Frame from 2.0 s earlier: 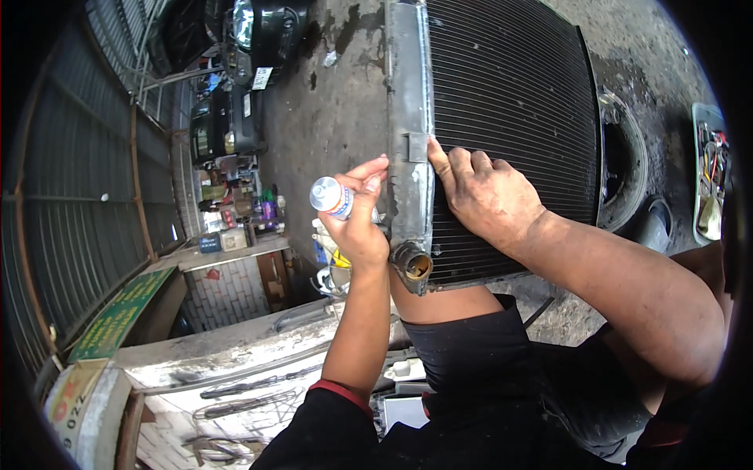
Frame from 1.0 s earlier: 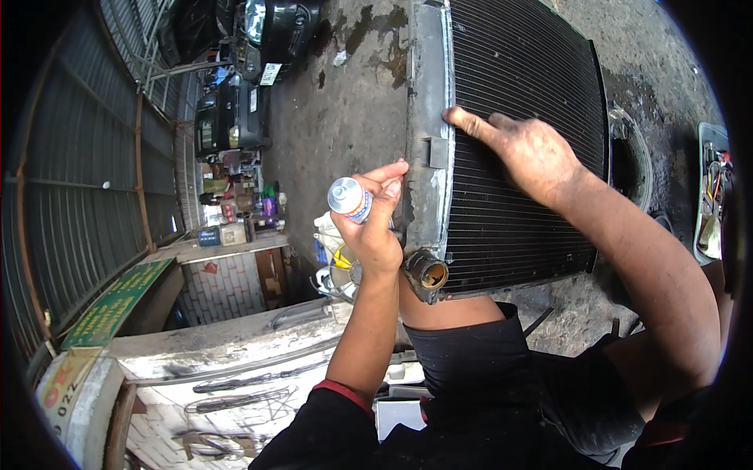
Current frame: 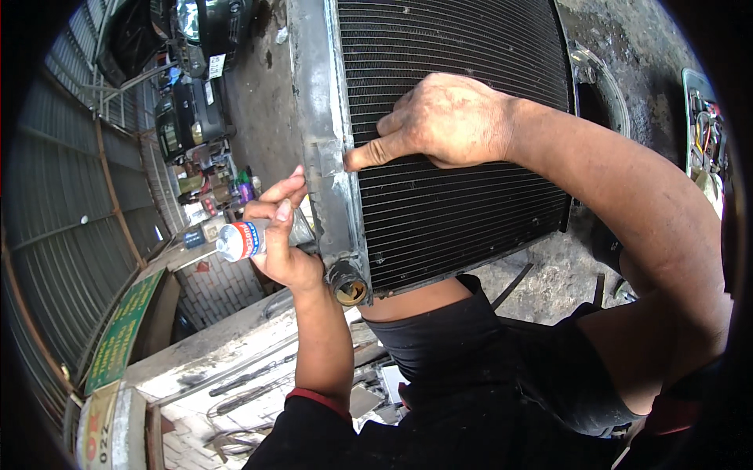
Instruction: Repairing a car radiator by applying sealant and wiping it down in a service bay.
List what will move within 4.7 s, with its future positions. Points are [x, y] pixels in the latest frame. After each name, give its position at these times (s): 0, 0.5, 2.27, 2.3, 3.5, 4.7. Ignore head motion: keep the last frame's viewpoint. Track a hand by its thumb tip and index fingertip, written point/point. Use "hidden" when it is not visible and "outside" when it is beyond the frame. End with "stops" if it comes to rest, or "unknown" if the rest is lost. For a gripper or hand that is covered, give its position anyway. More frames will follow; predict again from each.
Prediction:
black car radiator: [435, 147] [440, 110] [438, 99] [442, 95] [405, 83] [419, 78]
sealant tube with red and blue label: [256, 237] [259, 238] [261, 115] [261, 113] [275, 131] [269, 141]
left hand: [281, 206]/[282, 210] [280, 205]/[279, 225] [296, 88]/[292, 93] [301, 84]/[295, 87] [318, 89]/[303, 122] [315, 98]/[298, 126]
right hand: [409, 141]/[343, 160] [411, 140]/[340, 152] [671, 270]/[675, 244] [676, 268]/[679, 239] outside outside

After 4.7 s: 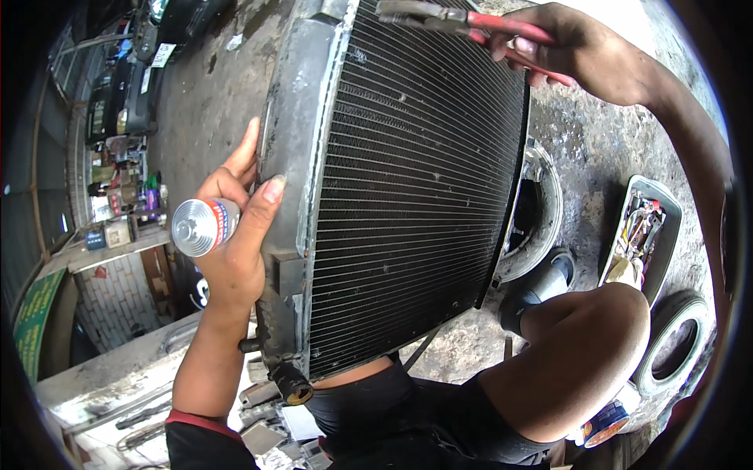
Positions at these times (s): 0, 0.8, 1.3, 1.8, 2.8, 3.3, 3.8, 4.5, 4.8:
black car radiator: [400, 188] [406, 186] [410, 184] [393, 191] [409, 183] [410, 182] [409, 167] [407, 235] [417, 220]
sealant tube with red and blue label: [212, 223] [210, 227] [209, 230] [201, 248] [206, 233] [211, 250] [192, 234] [276, 171] [288, 167]
red-handled pliers: [476, 28] [445, 34] [460, 25] [459, 24] [443, 21] outside [603, 260] hidden hidden
right hand: [528, 56]/[484, 35] [492, 57]/[465, 50] [495, 46]/[466, 43] [520, 36]/[507, 38] [481, 44]/[448, 39] [515, 29]/[498, 32] [610, 254]/[602, 249] [478, 322]/[486, 49] [338, 282]/[260, 149]

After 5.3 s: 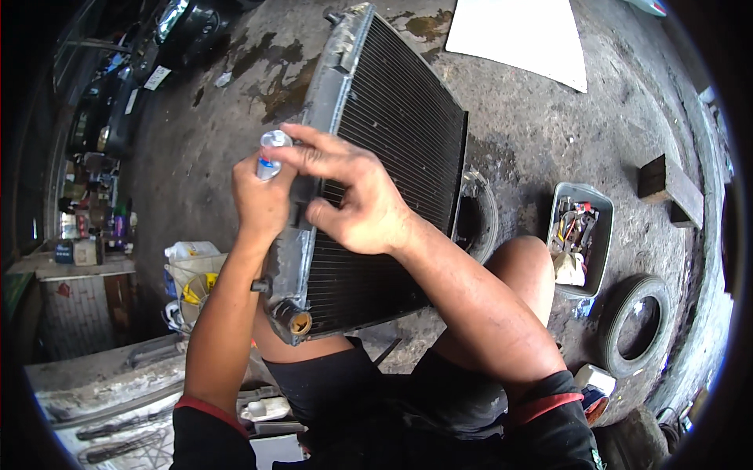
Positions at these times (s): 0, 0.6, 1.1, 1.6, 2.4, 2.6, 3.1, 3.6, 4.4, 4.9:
black car radiator: [376, 182] [372, 189] [366, 193] [364, 191] [368, 197] [367, 200] [361, 196] [360, 196] [364, 193] [359, 197]
sealant tube with red and blue label: [271, 159] [243, 164] [237, 162] [237, 164] [240, 158] [242, 159] [238, 161] [237, 166] [242, 165] [232, 166]
left hand: [296, 153]/[295, 156] [282, 157]/[265, 172] [278, 159]/[260, 172] [278, 160]/[261, 174] [282, 156]/[266, 169] [283, 157]/[267, 168] [275, 158]/[259, 169] [275, 161]/[260, 173] [280, 162]/[263, 173] [275, 163]/[257, 171]
right hand: [323, 193]/[283, 138] [357, 87]/[351, 49] [360, 97]/[344, 53] [354, 102]/[343, 65] [355, 111]/[349, 67] [349, 115]/[350, 68] [360, 141]/[333, 93] [354, 126]/[338, 83] [367, 104]/[348, 67] [369, 102]/[354, 61]

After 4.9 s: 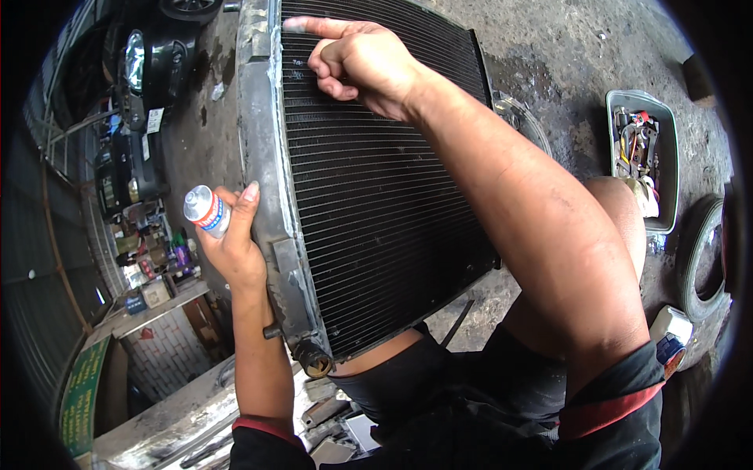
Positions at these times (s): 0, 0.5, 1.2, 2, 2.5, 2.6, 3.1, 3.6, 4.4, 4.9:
black car radiator: [367, 186] [370, 185] [371, 183] [369, 178] [369, 177] [370, 177] [372, 190] [379, 199] [394, 204] [400, 184]
sealant tube with red and blue label: [209, 213] [208, 213] [214, 207] [215, 214] [217, 215] [218, 215] [242, 194] [272, 169] [290, 149] [271, 141]
left hand: [254, 187]/[238, 204] [255, 186]/[239, 203] [259, 185]/[244, 206] [254, 185]/[246, 208] [257, 188]/[244, 208] [261, 188]/[246, 207] [273, 174]/[271, 192] [290, 168]/[283, 161] [305, 158]/[297, 151] [302, 149]/[294, 142]
right hand: [332, 68]/[296, 29] [339, 73]/[303, 37] [349, 67]/[289, 24] [324, 87]/[293, 50] [336, 75]/[294, 22] [337, 81]/[291, 28] [368, 122]/[306, 59] [394, 127]/[326, 69] [398, 93]/[339, 78] [445, 202]/[395, 199]

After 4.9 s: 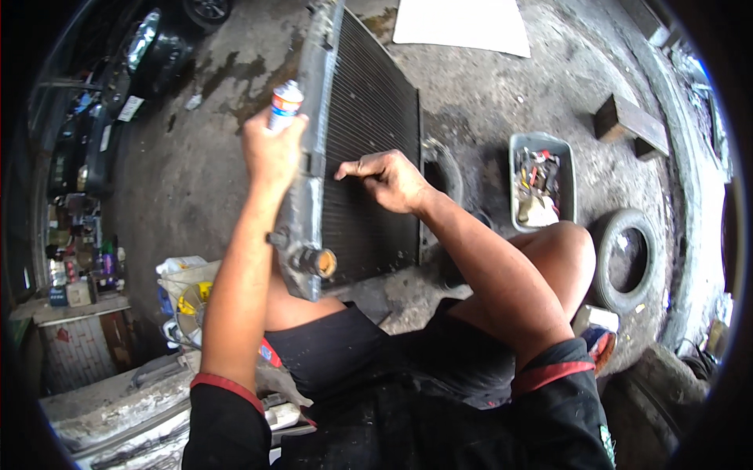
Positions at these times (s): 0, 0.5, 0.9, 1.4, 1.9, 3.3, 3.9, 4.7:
black car radiator: [351, 153] [347, 163] [343, 165] [343, 174] [342, 165] [369, 155] [305, 146] [363, 94]
sealant tube with red and blue label: [284, 108] [298, 112] [272, 115] [276, 111] [268, 110] [275, 104] [289, 126] [308, 156]
small white tube cap: [513, 96] [513, 96] [513, 96] [513, 96] [513, 96] [513, 96] [513, 96] [494, 93]
left hand: [301, 117]/[295, 114] [305, 115]/[295, 118] [289, 118]/[283, 114] [290, 118]/[282, 111] [277, 115]/[267, 109] [301, 103]/[284, 97] [188, 203]/[179, 211] [328, 150]/[303, 130]
right hand: [375, 180]/[344, 170] [469, 216]/[449, 191] [457, 216]/[456, 187] [436, 227]/[441, 208] [482, 132]/[488, 105] [531, 268]/[535, 264] [503, 109]/[515, 109] [499, 99]/[499, 98]

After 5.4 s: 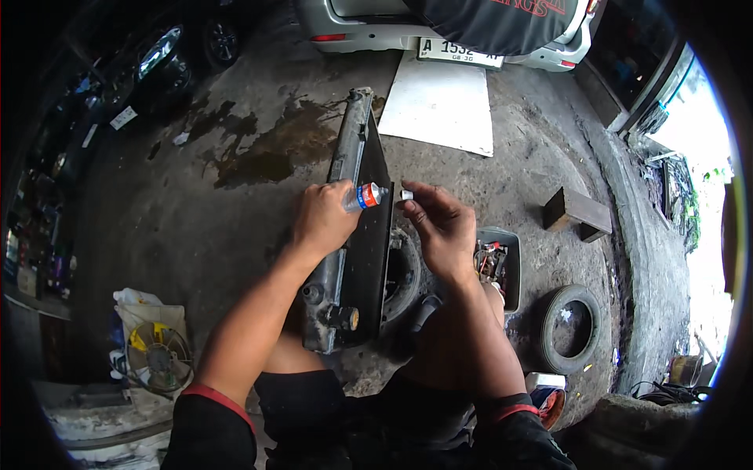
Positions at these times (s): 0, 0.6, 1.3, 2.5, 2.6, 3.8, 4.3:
black car radiator: [359, 229] [351, 229] [357, 232] [354, 237] [358, 234] [321, 215] [310, 200]
sealant tube with red and blue label: [362, 197] [368, 193] [378, 196] [378, 196] [374, 193] [518, 268] [518, 268]
small white tube cap: [407, 195] [393, 188] [399, 196] [401, 202] [399, 201] hidden hidden
left hand: [361, 196]/[348, 197] [358, 194]/[349, 195] [368, 199]/[361, 197] [367, 201]/[363, 199] [365, 200]/[361, 199] [290, 128]/[280, 133] [308, 118]/[293, 125]
right hand: [405, 206]/[405, 187] [393, 199]/[393, 180] [405, 203]/[397, 190] [402, 198]/[404, 206] [399, 197]/[400, 200] [394, 441]/[397, 437] [447, 445]/[445, 446]

